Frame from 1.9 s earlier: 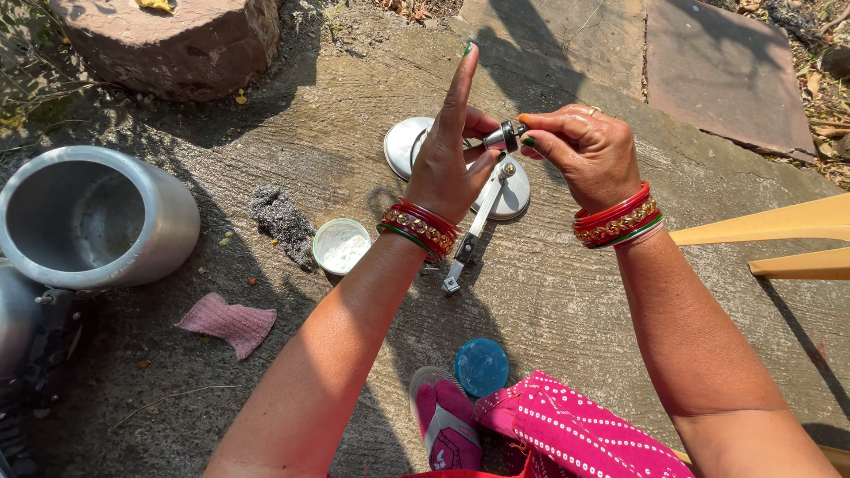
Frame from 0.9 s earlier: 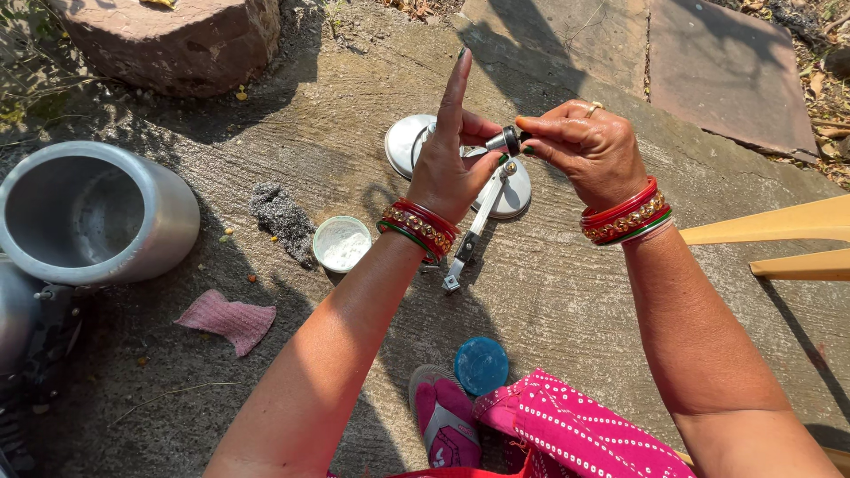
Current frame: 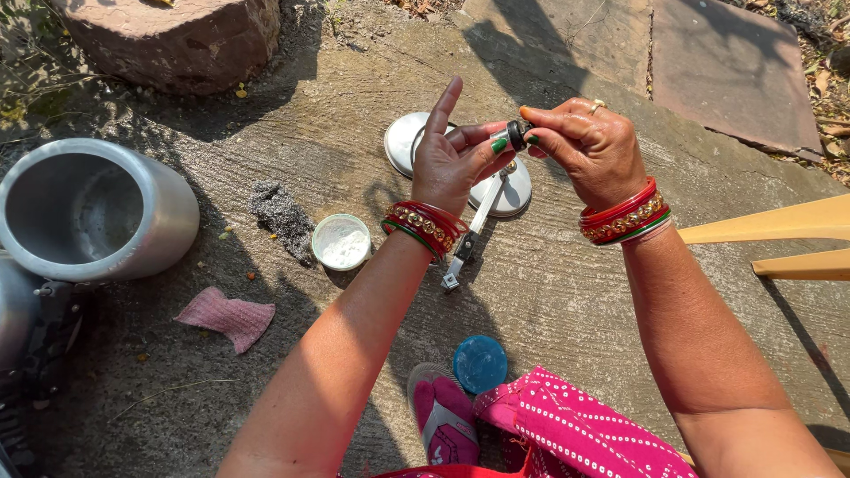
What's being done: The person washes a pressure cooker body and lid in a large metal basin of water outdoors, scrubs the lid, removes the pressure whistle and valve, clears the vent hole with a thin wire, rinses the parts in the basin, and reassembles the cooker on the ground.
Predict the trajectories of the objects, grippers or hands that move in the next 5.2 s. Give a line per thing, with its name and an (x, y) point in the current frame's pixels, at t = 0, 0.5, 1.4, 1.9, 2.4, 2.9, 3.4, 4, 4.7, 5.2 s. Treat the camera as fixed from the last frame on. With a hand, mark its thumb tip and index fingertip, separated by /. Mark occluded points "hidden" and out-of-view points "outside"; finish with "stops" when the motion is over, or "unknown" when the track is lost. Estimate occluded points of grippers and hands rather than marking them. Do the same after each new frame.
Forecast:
black and steel pressure whistle: (514, 135) (514, 138) (514, 135) (508, 123) (506, 122) (510, 118) (511, 113) (511, 111) (501, 108) (498, 93)
left hand: (498, 145)/(455, 83) (498, 146)/(456, 87) (495, 140)/(500, 120) (489, 129)/(494, 113) (488, 127)/(493, 109) (491, 120)/(500, 103) (495, 116)/(500, 99) (495, 111)/(500, 96) (484, 113)/(490, 95) (480, 94)/(486, 78)
right hand: (531, 136)/(524, 115) (531, 146)/(523, 119) (528, 137)/(531, 105) (528, 132)/(520, 106) (520, 126)/(525, 105) (524, 123)/(518, 100) (524, 119)/(521, 93) (525, 122)/(524, 82) (513, 108)/(511, 92) (513, 95)/(511, 62)

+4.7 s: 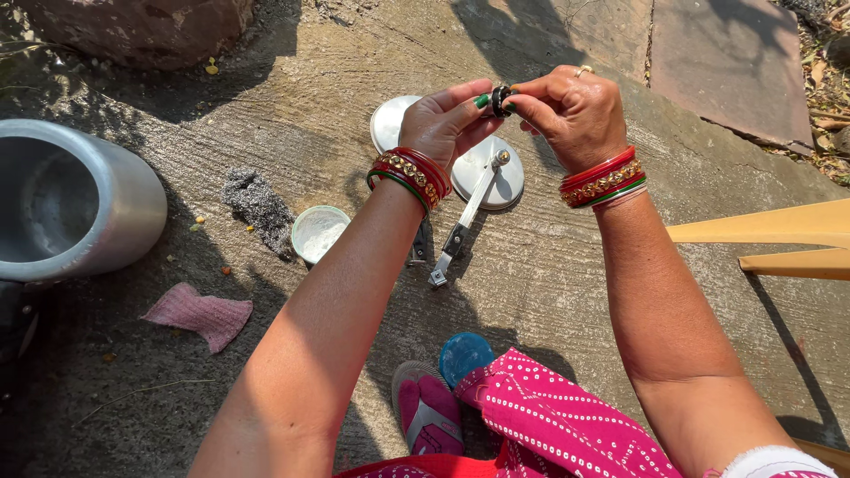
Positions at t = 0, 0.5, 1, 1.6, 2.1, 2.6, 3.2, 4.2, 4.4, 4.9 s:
black and steel pressure whistle: (499, 100) (497, 84) (497, 63) (490, 61) (476, 39) (464, 45) (422, 71) (358, 67) (381, 84) (408, 104)
left hand: (481, 103)/(487, 84) (478, 83)/(484, 66) (476, 65)/(481, 50) (465, 59)/(469, 42) (456, 43)/(461, 29) (447, 41)/(452, 26) (391, 72)/(399, 58) (310, 99)/(294, 45) (312, 114)/(295, 52) (343, 171)/(331, 138)
right hand: (513, 100)/(512, 83) (514, 87)/(514, 52) (515, 64)/(516, 37) (508, 69)/(503, 33) (482, 44)/(482, 13) (477, 45)/(475, 22) (415, 79)/(417, 51) (354, 64)/(336, 56) (374, 78)/(357, 77) (386, 100)/(387, 99)

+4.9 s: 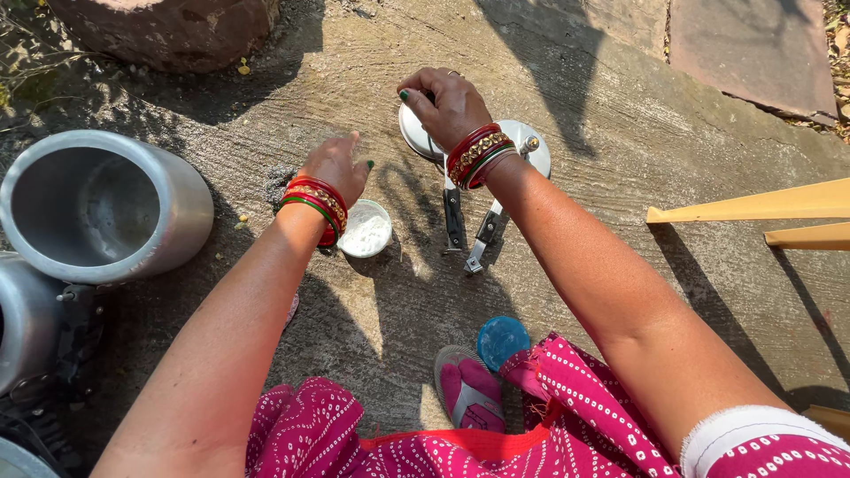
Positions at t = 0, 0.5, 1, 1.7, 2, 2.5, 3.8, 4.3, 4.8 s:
black and steel pressure whistle: (428, 97) (464, 102) (477, 112) (466, 112) (460, 119) (447, 127) (457, 103) (501, 95) (463, 123)
small round tub of white dish soap: (364, 228) (366, 237) (428, 230) stops
left hand: (364, 168)/(349, 136) (359, 214)/(338, 208) (399, 215)/(383, 204) (392, 119)/(369, 87) (385, 112)/(358, 81) (387, 110)/(358, 81) (385, 137)/(371, 128) (391, 152)/(377, 134) (408, 135)/(385, 109)
right hand: (405, 95)/(406, 93) (444, 96)/(444, 95) (458, 106)/(456, 108) (455, 124)/(452, 100) (461, 130)/(444, 106) (451, 138)/(435, 111) (466, 112)/(446, 96) (492, 118)/(503, 91) (462, 136)/(462, 113)

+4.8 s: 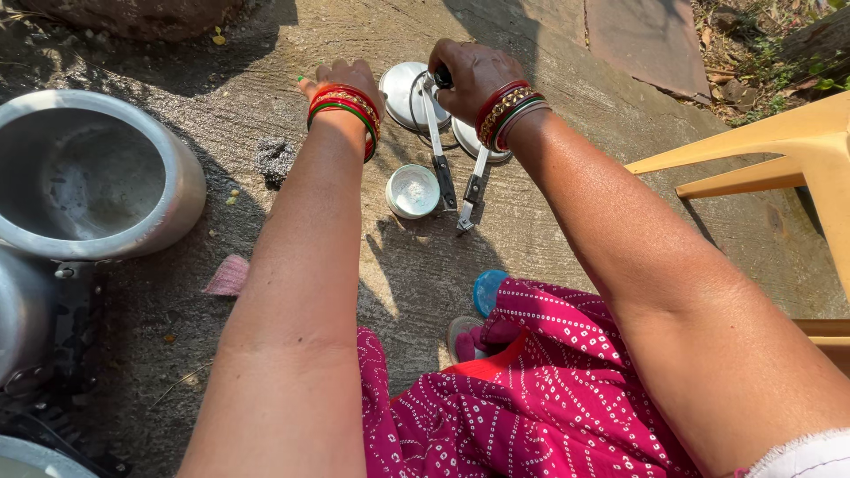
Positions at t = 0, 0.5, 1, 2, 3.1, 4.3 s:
black and steel pressure whistle: (442, 76) (438, 78) (439, 70) (415, 67) (430, 75) (430, 75)
aluminium pressure cooker body with black handle: (90, 175) (90, 175) (90, 175) (139, 138) (237, 92) (228, 86)
left hand: (382, 95)/(354, 70) (398, 101)/(370, 74) (371, 97)/(347, 70) (236, 123)/(206, 125) (305, 149)/(286, 117) (340, 102)/(307, 49)
right hand: (441, 89)/(441, 66) (434, 93)/(436, 70) (433, 82)/(435, 61) (407, 85)/(409, 60) (425, 92)/(426, 68) (423, 91)/(427, 68)

